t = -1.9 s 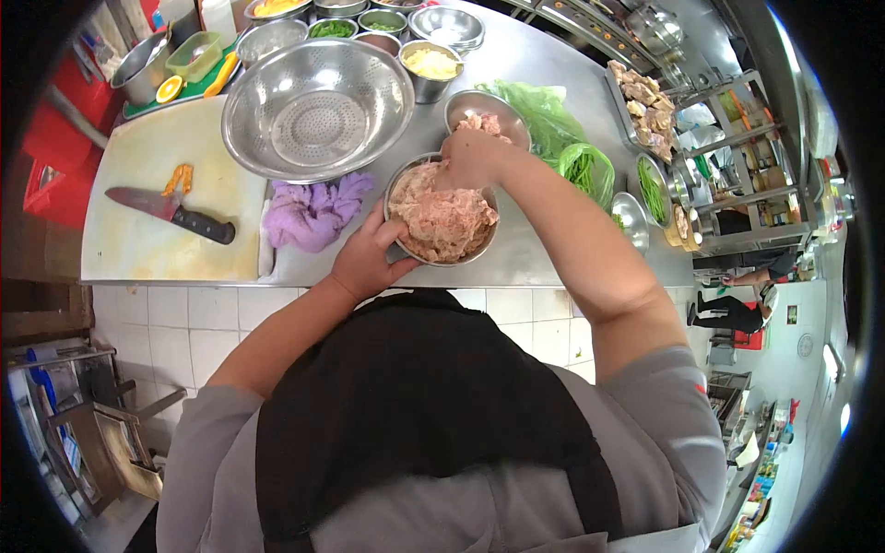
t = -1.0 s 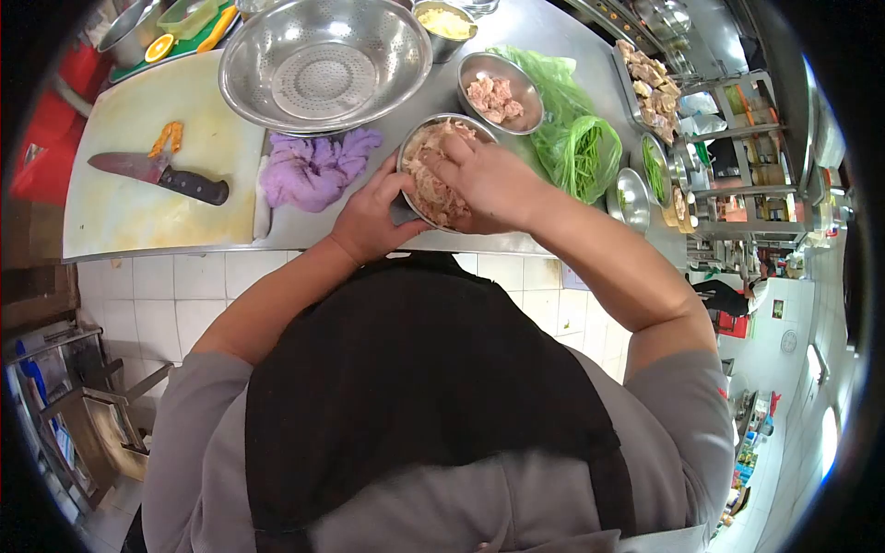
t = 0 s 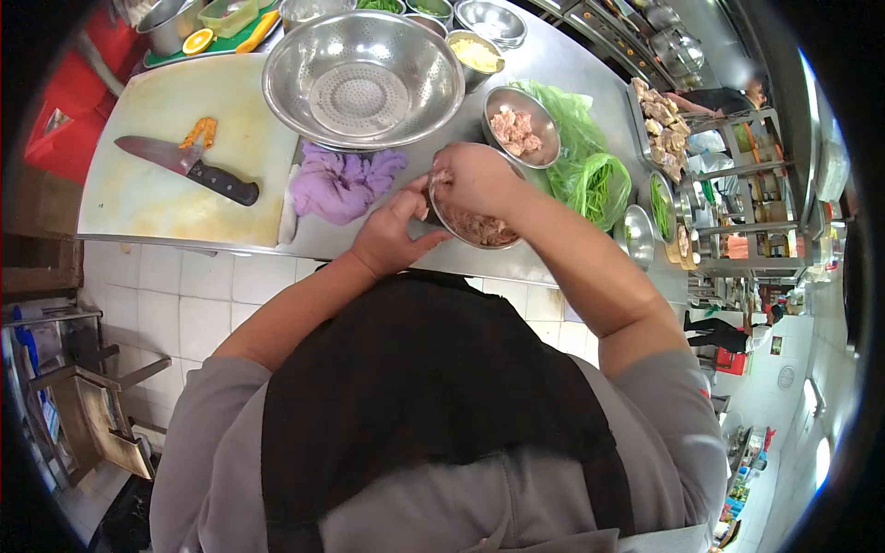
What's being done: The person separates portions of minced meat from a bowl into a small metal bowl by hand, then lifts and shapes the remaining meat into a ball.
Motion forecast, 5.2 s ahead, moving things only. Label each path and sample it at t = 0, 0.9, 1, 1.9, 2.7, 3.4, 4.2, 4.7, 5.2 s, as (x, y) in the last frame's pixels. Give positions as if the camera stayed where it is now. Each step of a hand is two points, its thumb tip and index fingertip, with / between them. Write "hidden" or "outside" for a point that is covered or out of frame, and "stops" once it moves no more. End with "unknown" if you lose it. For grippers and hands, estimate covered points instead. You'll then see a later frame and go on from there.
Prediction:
large lump of minced meat: (478, 218) (493, 208) (492, 209) (494, 212) (493, 208) (487, 211) (489, 213) (492, 210) (500, 215)
steel mixing bowl: (478, 198) (487, 208) (488, 207) (491, 211) (486, 207) (480, 209) (485, 212) (488, 211) (501, 230)
small portion of minced meat: (442, 177) (537, 133) (543, 138) (532, 144) (532, 144) (532, 144) (532, 144) (532, 144) hidden
left hand: (439, 239)/(424, 206) (477, 205)/(448, 159) (475, 201)/(453, 149) (478, 218)/(455, 165) (453, 196)/(444, 192) (448, 184)/(437, 186) (452, 186)/(439, 189) (453, 191)/(439, 191) (519, 246)/(498, 170)
right hand: (438, 187)/(439, 173) (578, 148)/(566, 133) (589, 150)/(568, 139) (520, 223)/(526, 207) (533, 224)/(532, 212) (527, 231)/(535, 213) (525, 232)/(532, 219) (529, 224)/(536, 211) (499, 181)/(500, 166)

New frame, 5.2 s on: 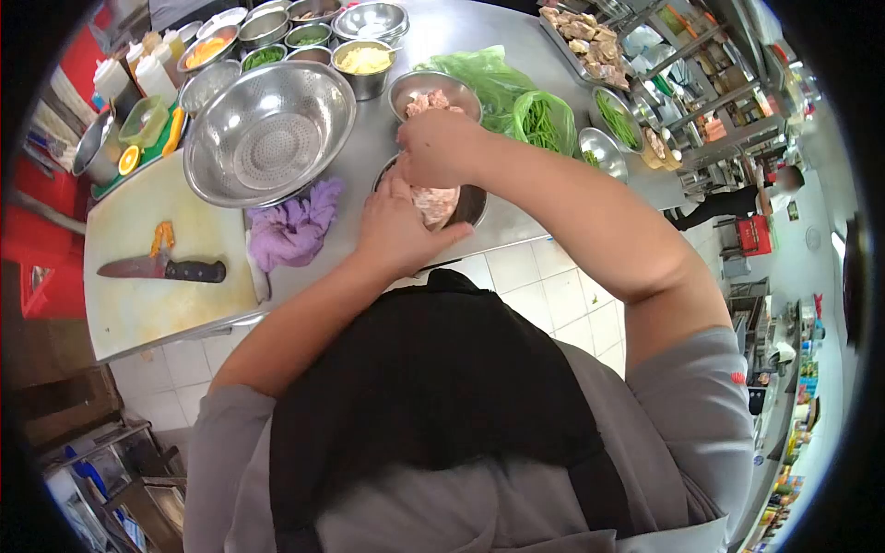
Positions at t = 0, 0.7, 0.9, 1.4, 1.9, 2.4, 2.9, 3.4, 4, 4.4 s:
large lump of minced meat: (430, 198) (429, 191) (442, 200) (445, 196) (443, 199) (446, 199) (441, 200) (441, 202) (446, 210) (444, 218)
left hand: (458, 219)/(410, 158) (425, 225)/(418, 164) (435, 235)/(438, 171) (449, 214)/(440, 173) (440, 210)/(435, 174) (440, 217)/(438, 178) (429, 213)/(430, 172) (433, 213)/(431, 178) (434, 223)/(443, 185) (421, 232)/(433, 189)
right hand: (415, 167)/(414, 153) (468, 193)/(444, 156) (477, 206)/(460, 171) (478, 202)/(463, 176) (473, 201)/(462, 179) (465, 193)/(462, 181) (475, 192)/(455, 179) (476, 194)/(457, 182) (464, 198)/(452, 194) (469, 204)/(449, 198)

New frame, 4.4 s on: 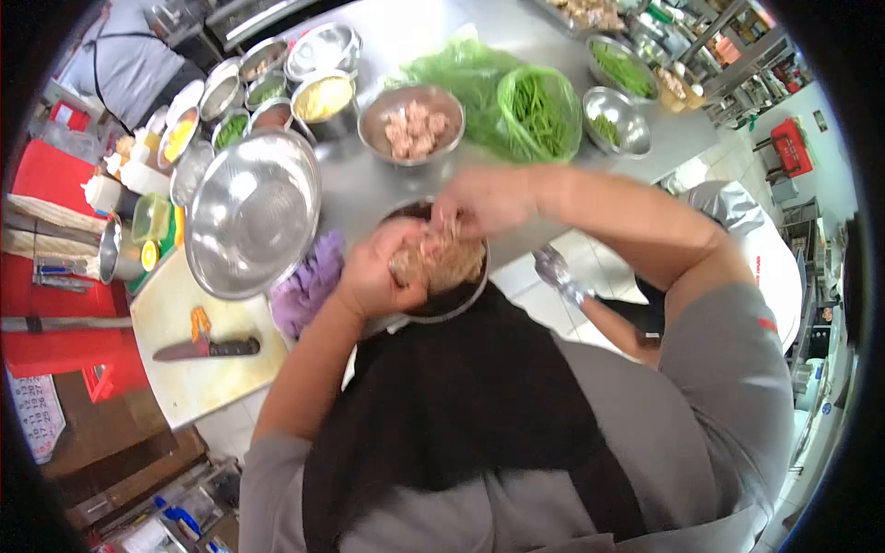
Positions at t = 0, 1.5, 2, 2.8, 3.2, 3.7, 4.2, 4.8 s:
large lump of minced meat: (440, 259) (423, 241) (430, 242) (433, 240) (423, 235) (430, 220) (435, 221) (441, 222)
small portion of minced meat: hidden (466, 211) (491, 180) (492, 177) (499, 180) (504, 191) (508, 200) (518, 170)
left hand: (420, 278)/(419, 233) (409, 247)/(402, 215) (413, 251)/(404, 218) (416, 250)/(403, 219) (405, 239)/(390, 208) (430, 226)/(406, 202) (435, 233)/(410, 204) (441, 236)/(416, 208)
right hand: (464, 236)/(442, 234) (465, 239)/(455, 216) (484, 200)/(482, 189) (480, 153)/(479, 165) (487, 151)/(482, 173) (473, 220)/(472, 201) (493, 228)/(501, 208) (492, 175)/(506, 184)

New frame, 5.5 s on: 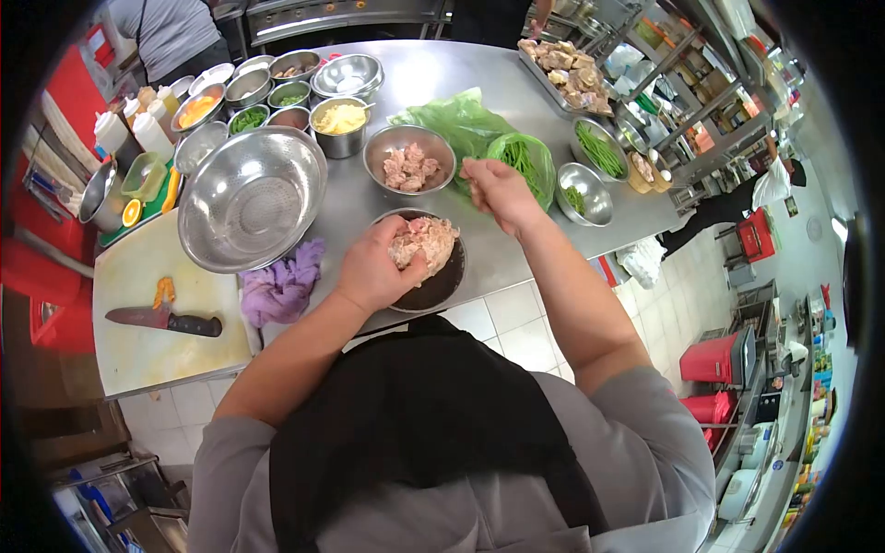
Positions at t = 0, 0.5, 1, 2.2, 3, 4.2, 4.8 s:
large lump of minced meat: (423, 245) (422, 246) (426, 247) (430, 222) (386, 233) (443, 217) (437, 234)
steel mixing bowl: (413, 261) (413, 261) (413, 261) (416, 235) (388, 240) (369, 242) (369, 242)
small portion of minced meat: (474, 187) (435, 152) (434, 150) (422, 162) (422, 162) hidden hidden
left hand: (418, 255)/(406, 225) (418, 256)/(407, 225) (423, 255)/(411, 224) (365, 237)/(362, 242) (367, 270)/(361, 276) (402, 240)/(400, 214) (407, 252)/(399, 247)
right hand: (467, 167)/(462, 178) (439, 133)/(430, 149) (440, 142)/(438, 138) (434, 234)/(456, 196) (382, 247)/(396, 189) (488, 191)/(442, 177) (472, 217)/(434, 187)

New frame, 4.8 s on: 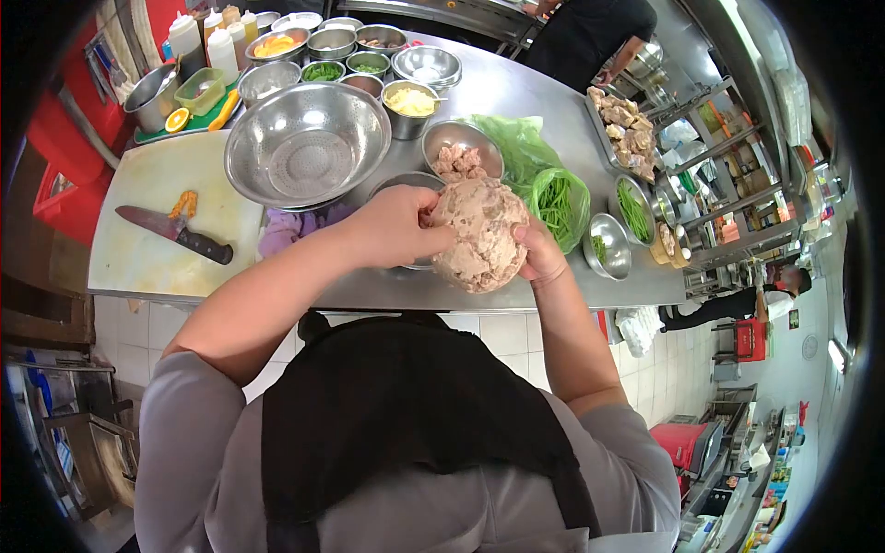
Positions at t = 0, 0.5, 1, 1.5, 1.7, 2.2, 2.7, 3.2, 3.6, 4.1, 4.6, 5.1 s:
large lump of minced meat: (478, 234) (479, 237) (474, 236) (478, 252) (478, 253) (472, 256) (478, 235) (470, 232) (468, 230) (479, 232) (484, 236) (490, 238)
left hand: (450, 239)/(440, 234) (444, 238)/(433, 234) (437, 214)/(439, 218) (441, 245)/(461, 208) (436, 234)/(456, 209) (443, 206)/(450, 211) (442, 226)/(443, 216) (435, 241)/(436, 208) (432, 224)/(439, 201) (441, 214)/(452, 208) (445, 218)/(458, 209) (441, 225)/(454, 211)
right hand: (516, 228)/(485, 192) (519, 230)/(483, 190) (523, 229)/(481, 199) (527, 238)/(471, 208) (525, 234)/(470, 208) (515, 231)/(464, 217) (523, 218)/(479, 201) unknown

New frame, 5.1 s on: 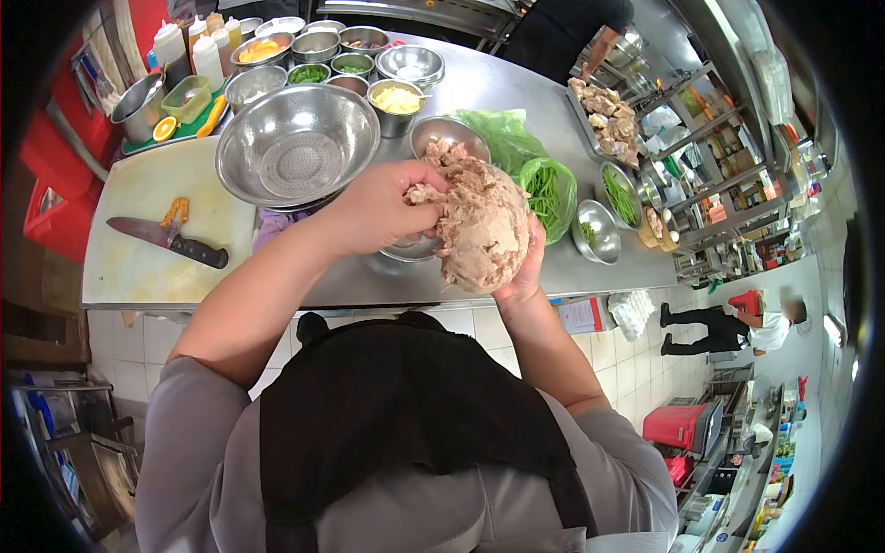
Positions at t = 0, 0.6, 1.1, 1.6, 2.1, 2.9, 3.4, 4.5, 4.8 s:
large lump of minced meat: (483, 225) (494, 228) (494, 228) (534, 229) (461, 207) (413, 209) stops
small portion of minced meat: (422, 195) (428, 194) (415, 174) (402, 155) (356, 154) (394, 145) (451, 136) (434, 142) hidden
left hand: (436, 213)/(447, 200) (438, 210)/(459, 193) (443, 213)/(447, 201) (427, 135)/(430, 143) (367, 124)/(374, 145) (398, 117)/(410, 129) (476, 93)/(475, 103) (394, 237)/(395, 202) (385, 229)/(387, 199)

